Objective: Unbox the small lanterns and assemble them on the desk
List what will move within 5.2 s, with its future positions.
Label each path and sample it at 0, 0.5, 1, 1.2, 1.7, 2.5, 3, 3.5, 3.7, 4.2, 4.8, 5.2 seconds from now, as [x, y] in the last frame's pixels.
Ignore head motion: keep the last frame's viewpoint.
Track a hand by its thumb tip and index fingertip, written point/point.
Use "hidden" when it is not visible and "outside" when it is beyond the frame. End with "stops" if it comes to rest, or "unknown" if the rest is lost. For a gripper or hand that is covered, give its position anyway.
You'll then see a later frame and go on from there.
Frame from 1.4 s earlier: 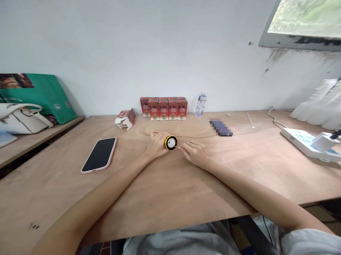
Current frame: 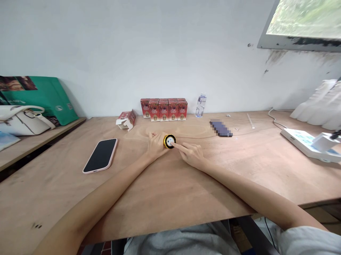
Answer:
small gold lantern: [168, 140] [168, 139] [157, 131] [155, 131] [160, 134] [160, 135] [161, 137] [162, 138] stops
red-handled screwdriver: [178, 146] [178, 145] [174, 138] [170, 139] [173, 141] [170, 141] [168, 141] [169, 143] stops
left hand: [171, 143]/[168, 139] [172, 142]/[168, 138] [162, 133]/[156, 130] [159, 132]/[154, 128] [161, 135]/[161, 131] [163, 137]/[162, 132] [163, 139]/[163, 133] stops
right hand: [180, 148]/[172, 144] [182, 147]/[172, 143] [175, 142]/[168, 136] [170, 141]/[164, 137] [170, 139]/[172, 139] [165, 135]/[165, 135] [167, 136]/[167, 136] [168, 137]/[168, 138] stops

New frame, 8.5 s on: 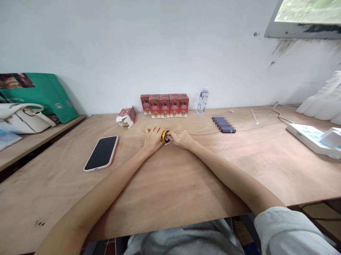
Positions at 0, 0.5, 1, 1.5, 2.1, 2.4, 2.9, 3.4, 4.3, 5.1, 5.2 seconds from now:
small gold lantern: [163, 135] [162, 135] [162, 134] [161, 133] [157, 130] [154, 127] [155, 128] [153, 126] [157, 117] stops
red-handled screwdriver: [170, 142] [168, 141] [171, 139] [172, 141] [165, 136] [165, 137] [167, 140] [168, 143] [170, 140] [178, 127] [176, 131]
left hand: [166, 137]/[164, 133] [165, 136]/[164, 133] [165, 136]/[165, 132] [163, 136]/[166, 132] [159, 133]/[160, 130] [156, 131]/[158, 128] [157, 132]/[160, 128] [160, 128]/[164, 127] [157, 121]/[163, 122] [155, 119]/[161, 117] [155, 119]/[160, 121]
right hand: [168, 136]/[169, 135] [167, 136]/[169, 135] [169, 135]/[172, 138] [168, 136]/[170, 139] [164, 133]/[165, 135] [166, 135]/[167, 138] [165, 137]/[167, 139] [167, 141]/[166, 142] [172, 137]/[169, 136] [177, 130]/[175, 129] [174, 133]/[173, 133]

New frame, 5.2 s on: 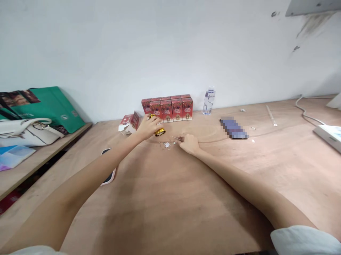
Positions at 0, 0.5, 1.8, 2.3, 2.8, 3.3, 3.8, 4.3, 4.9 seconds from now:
small gold lantern: [157, 126] [161, 132] [159, 136] stops
red-handled screwdriver: [180, 140] [174, 150] [170, 144] [191, 143] [211, 150] stops
red lantern box: [156, 109] [156, 109] [156, 111] [147, 113] [154, 147] [177, 155] [175, 154] [173, 154] [179, 153]
left hand: [157, 127]/[163, 127] [164, 134]/[167, 139] [158, 109]/[156, 104] [142, 106]/[141, 102] [138, 145]/[134, 144] [159, 167]/[156, 148] [159, 168]/[157, 149] [151, 162]/[151, 146] [141, 161]/[155, 155]
right hand: [178, 141]/[177, 140] [170, 145]/[171, 145] [162, 147]/[169, 137] [191, 142]/[192, 142] [176, 166]/[187, 140] [180, 164]/[183, 145] [184, 162]/[185, 142] [186, 157]/[181, 144] [189, 153]/[185, 147]

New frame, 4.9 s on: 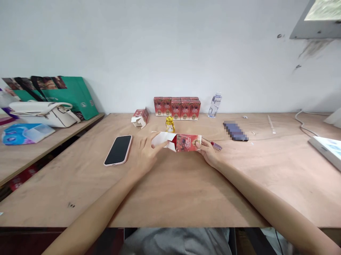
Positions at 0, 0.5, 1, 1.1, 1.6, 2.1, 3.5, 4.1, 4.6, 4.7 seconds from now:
red lantern box: [186, 143] [186, 145] [183, 148] [184, 148] [189, 142] [199, 132] [180, 147] [167, 166] [166, 169] [168, 173]
small red lantern: [174, 141] [173, 144] [168, 147] [168, 147] [167, 140] [153, 126] hidden [189, 132] stops
left hand: [153, 147]/[166, 143] [165, 151]/[168, 149] [165, 149]/[165, 151] [164, 148]/[163, 150] [152, 139]/[152, 139] [136, 128]/[135, 132] unknown
right hand: [196, 143]/[191, 140] [196, 143]/[192, 137] [194, 147]/[190, 137] [194, 146]/[190, 137] [197, 141]/[194, 133] [207, 135]/[205, 133] [192, 150]/[195, 135] [189, 159]/[184, 149] [189, 162]/[181, 150] [187, 162]/[181, 150]

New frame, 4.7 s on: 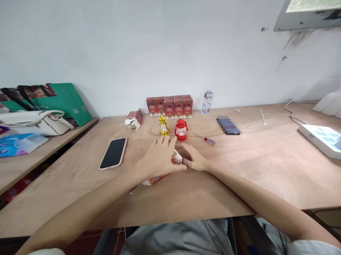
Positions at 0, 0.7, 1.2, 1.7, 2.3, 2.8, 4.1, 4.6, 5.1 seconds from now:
red lantern box: [161, 172] [158, 159] [160, 158] [158, 156] [159, 154] [161, 155] hidden [103, 135] [120, 122]
left hand: [183, 165]/[178, 141] [163, 161]/[174, 155] [162, 161]/[170, 154] [165, 160]/[166, 145] [161, 158]/[162, 143] [161, 158]/[166, 145] unknown
right hand: [181, 160]/[173, 148] [177, 164]/[171, 148] [182, 160]/[174, 155] [177, 160]/[179, 162] [177, 157]/[175, 147] [177, 159]/[173, 160] [179, 161]/[166, 173] [179, 161]/[165, 171] [186, 150]/[181, 138]

